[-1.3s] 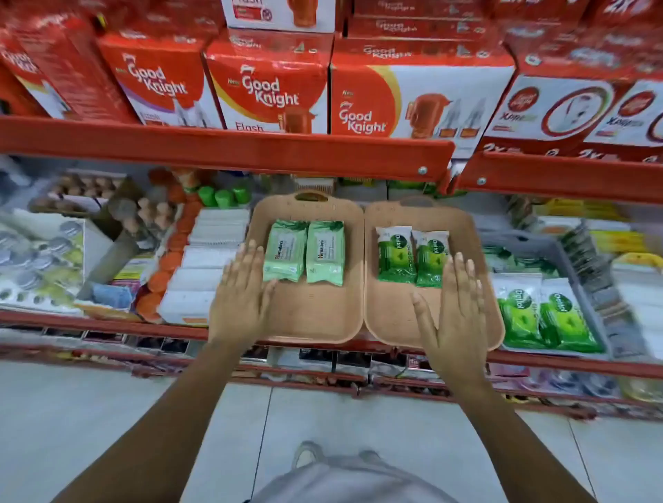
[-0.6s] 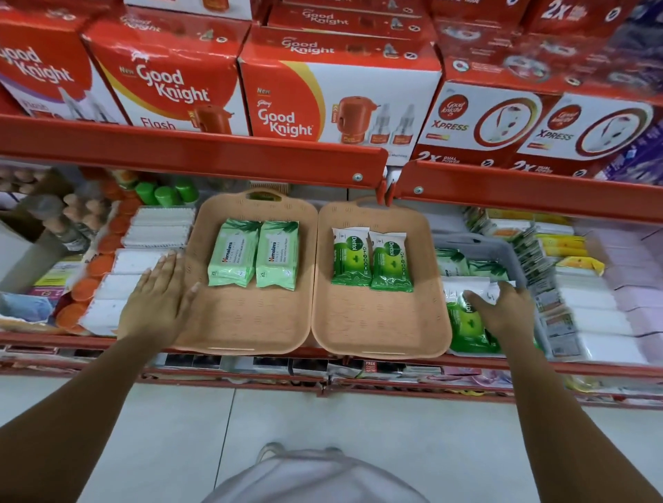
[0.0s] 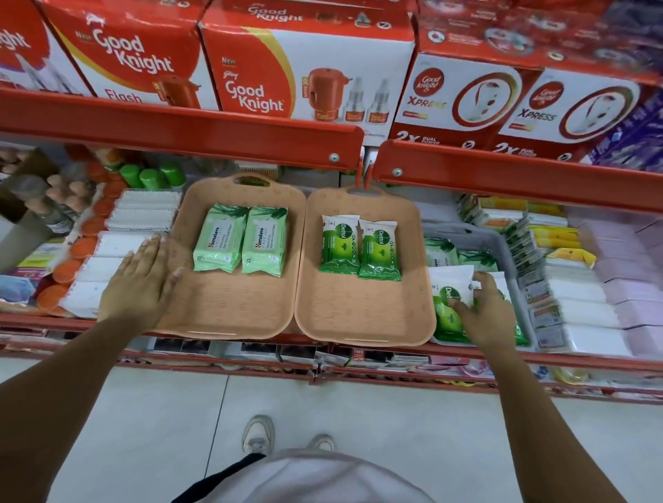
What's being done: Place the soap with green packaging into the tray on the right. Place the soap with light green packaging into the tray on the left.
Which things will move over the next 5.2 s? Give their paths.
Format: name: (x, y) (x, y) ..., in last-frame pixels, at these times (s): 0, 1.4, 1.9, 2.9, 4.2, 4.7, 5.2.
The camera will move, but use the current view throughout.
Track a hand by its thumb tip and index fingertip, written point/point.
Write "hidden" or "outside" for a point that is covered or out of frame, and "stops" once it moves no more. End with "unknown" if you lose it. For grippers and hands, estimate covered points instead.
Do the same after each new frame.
green Dettol pack: (452, 302) (335, 298) stops
green Dettol pack: (504, 303) (482, 292) (461, 264) (381, 299) stops
light green Himalaya pack: (440, 254) (440, 254) (440, 254) (440, 254) (442, 266) (450, 264) (290, 246)
right hand: (452, 299)/(471, 281) (469, 298)/(492, 279) (450, 272)/(466, 248) (460, 271)/(460, 278) (435, 263)/(448, 259) (456, 254)/(473, 252) (308, 249)/(318, 234)

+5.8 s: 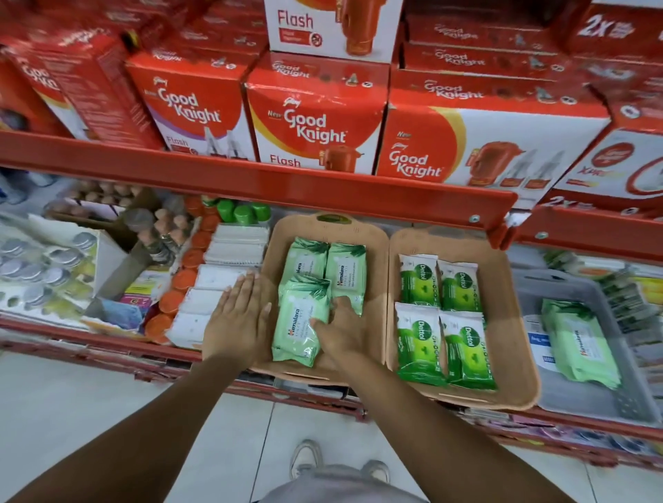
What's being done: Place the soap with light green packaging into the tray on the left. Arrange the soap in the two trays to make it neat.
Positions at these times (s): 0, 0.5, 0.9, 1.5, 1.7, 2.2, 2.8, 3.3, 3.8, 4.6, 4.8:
light green Himalaya pack: (580, 342) (580, 342) (576, 337) (560, 326) (535, 301) (346, 303) (342, 318) (340, 317) (339, 334) stops
left hand: (265, 307)/(254, 280) (267, 305)/(254, 276) (269, 307)/(255, 277) (270, 307)/(253, 277) (271, 305)/(255, 275) (268, 305)/(255, 277) (304, 313)/(292, 275) (319, 315)/(300, 277) (314, 326)/(295, 294) (316, 328)/(305, 296) (320, 319)/(307, 291)
right hand: (307, 317)/(325, 305) (527, 320)/(538, 308) (555, 344)/(571, 329) (549, 331)/(569, 317) (522, 303)/(543, 283) (328, 300)/(352, 274) (324, 320)/(349, 281) (321, 322)/(338, 286) (321, 333)/(335, 305) (322, 334)/(334, 303) (337, 322)/(349, 294)

